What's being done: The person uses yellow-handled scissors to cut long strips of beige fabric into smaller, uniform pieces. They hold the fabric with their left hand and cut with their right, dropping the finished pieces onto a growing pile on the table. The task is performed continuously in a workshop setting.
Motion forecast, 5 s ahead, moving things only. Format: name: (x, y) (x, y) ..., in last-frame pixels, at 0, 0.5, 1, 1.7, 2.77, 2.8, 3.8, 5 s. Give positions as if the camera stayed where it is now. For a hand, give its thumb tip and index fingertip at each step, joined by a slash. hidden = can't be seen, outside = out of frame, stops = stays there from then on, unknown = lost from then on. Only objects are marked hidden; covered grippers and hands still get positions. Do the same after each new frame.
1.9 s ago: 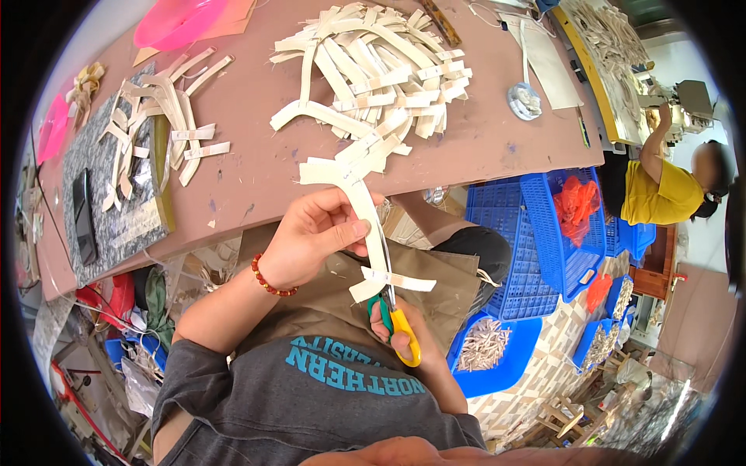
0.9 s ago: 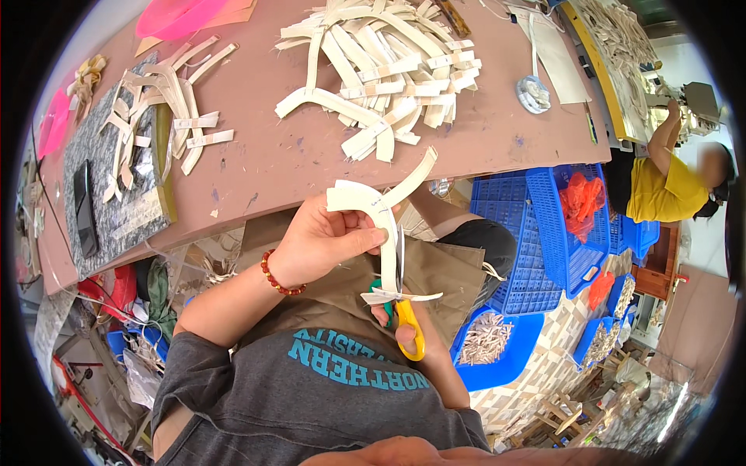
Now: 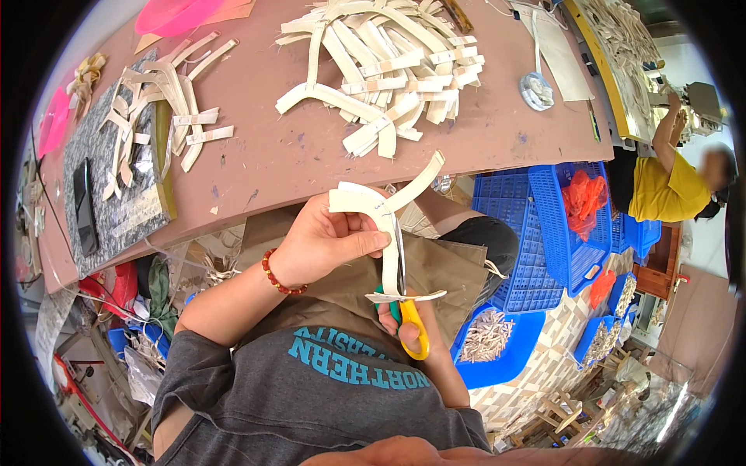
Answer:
beige branched fabric strap: (388, 230) (376, 234) (371, 247) (370, 254) (394, 237) (394, 241) (382, 273) (395, 237)
left hand: (381, 239)/(392, 206) (369, 228)/(378, 210) (356, 242)/(353, 246) (360, 252)/(355, 257) (386, 239)/(388, 191) (387, 240)/(388, 194) (380, 266)/(386, 221) (386, 227)/(379, 200)
right hand: (408, 331)/(380, 302) (392, 330)/(391, 318) (370, 335)/(395, 305) (369, 337)/(402, 304) (397, 323)/(396, 311) (402, 320)/(395, 311) (394, 318)/(390, 311) (396, 325)/(395, 314)

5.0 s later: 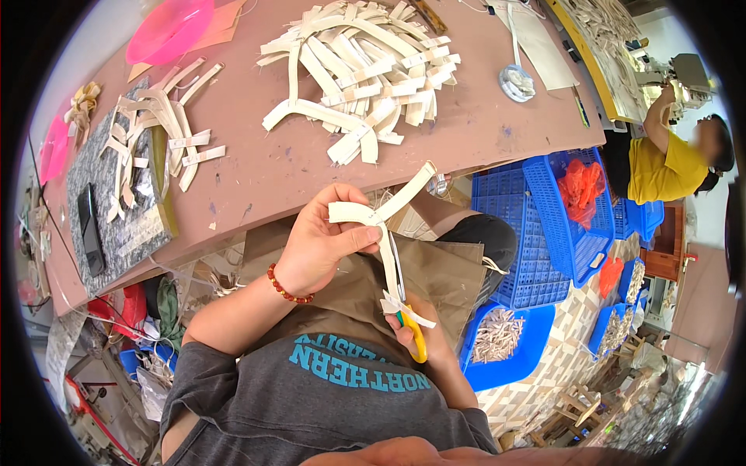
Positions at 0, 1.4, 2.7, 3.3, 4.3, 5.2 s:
yellow and green handled scissors: (403, 305) (447, 278) (402, 305) (400, 307) (398, 307) (445, 271)
beige branched fabric strap: (384, 239) (378, 238) (348, 243) (344, 245) (340, 245) (180, 129)
left hand: (373, 229)/(366, 204) (368, 230)/(362, 205) (365, 268)/(363, 246) (363, 269)/(360, 253) (359, 269)/(354, 252) (186, 142)/(178, 111)
right hand: (393, 325)/(394, 316) (399, 293)/(415, 286) (383, 347)/(416, 308) (385, 340)/(412, 311) (383, 339)/(412, 310) (435, 287)/(425, 281)

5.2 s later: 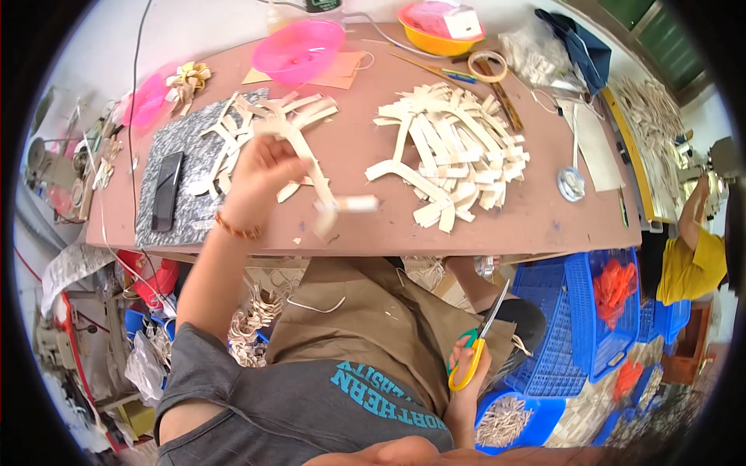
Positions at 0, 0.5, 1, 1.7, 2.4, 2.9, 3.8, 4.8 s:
yellow and green handled scissors: (480, 337) (459, 327) (438, 315) (479, 297) (496, 370) (458, 363) (441, 379) (440, 360)
beige branched fabric strap: (303, 151) (284, 138) stops
beige branched fabric strap: (411, 176) (411, 176) (426, 202) (451, 246) (464, 288) (423, 280) (438, 280) (422, 271)
left hand: (304, 165)/(301, 136) (296, 430)/(302, 435) (404, 232)/(426, 219) (441, 249)/(449, 242) (439, 306)/(457, 292) (438, 313)/(450, 303) (454, 317)/(462, 303) (446, 307)/(454, 292)
right hand: (469, 347)/(461, 343) (439, 338)/(444, 339) (422, 323)/(436, 323) (451, 299)/(475, 305) (477, 372)/(492, 378) (437, 366)/(455, 372) (437, 414)/(411, 373) (433, 393)/(417, 353)

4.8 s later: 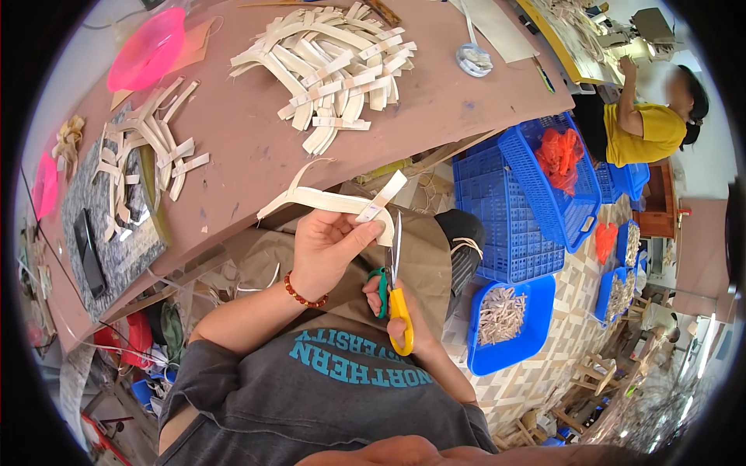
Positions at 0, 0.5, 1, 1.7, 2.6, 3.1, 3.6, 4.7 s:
yellow and green handled scissors: (393, 288) (400, 298) (407, 303) (413, 306) (408, 306) (412, 293) (421, 319) (414, 318)
beige branched fabric strap: (330, 202) (333, 204) (340, 209) (341, 216) (339, 212) (357, 204) (362, 247) (347, 245)
left hand: (372, 229)/(375, 210) (375, 237)/(377, 220) (380, 230)/(385, 212) (386, 248)/(396, 227) (365, 229)/(368, 223) (383, 216)/(391, 208) (402, 274)/(402, 275) (390, 280)/(394, 276)
right hand: (397, 327)/(370, 288) (417, 332)/(377, 313) (421, 331)/(391, 324) (425, 329)/(401, 327) (401, 326)/(404, 326) (409, 309)/(402, 318) (401, 352)/(427, 319) (393, 350)/(424, 317)

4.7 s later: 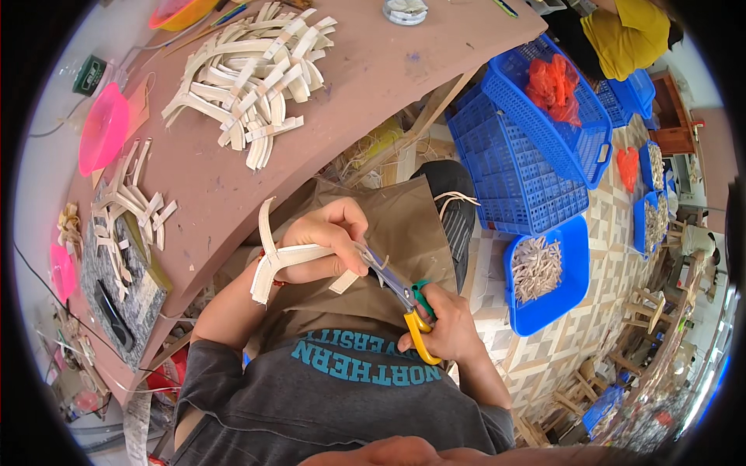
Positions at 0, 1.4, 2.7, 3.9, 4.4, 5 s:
beige branched fabric strap: (301, 253) (341, 211) (342, 214) (361, 219) (359, 221) (360, 228)
left hand: (358, 277)/(358, 273) (369, 260)/(364, 224) (369, 263)/(365, 228) (366, 250)/(370, 227) (359, 230)/(362, 204) (363, 241)/(368, 212)
right hand: (394, 344)/(422, 303) (411, 328)/(407, 318) (407, 326)/(410, 318) (404, 314)/(404, 310) (399, 314)/(399, 307) (399, 318)/(399, 312)

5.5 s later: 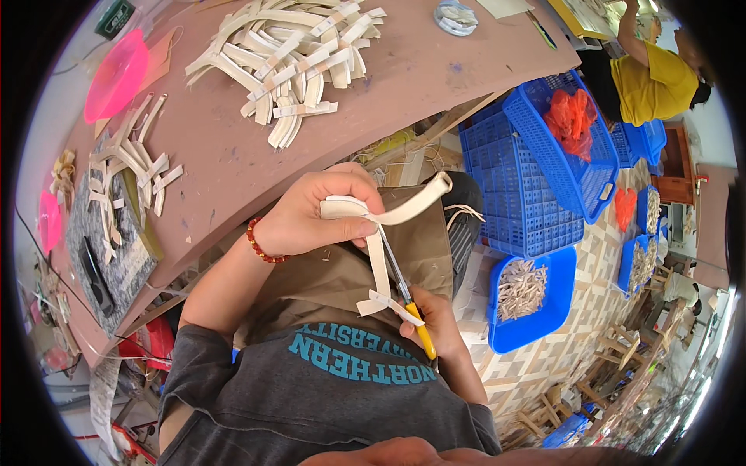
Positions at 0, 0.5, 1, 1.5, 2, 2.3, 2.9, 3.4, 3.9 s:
beige branched fabric strap: (374, 236) (371, 245) (364, 256) (376, 245) (384, 253) (385, 249) (383, 252) (379, 249) (377, 260)
left hand: (371, 232)/(376, 217) (358, 244)/(352, 245) (355, 257)/(350, 259) (373, 240)/(373, 205) (380, 251)/(371, 210) (381, 248)/(372, 206) (380, 251)/(373, 206) (377, 236)/(363, 202) (378, 246)/(364, 211)
right hand: (389, 329)/(404, 310) (380, 333)/(403, 309) (383, 341)/(406, 311) (390, 334)/(412, 308) (407, 337)/(397, 309) (415, 333)/(396, 309) (420, 338)/(396, 314) (418, 336)/(395, 315) (403, 330)/(397, 317)

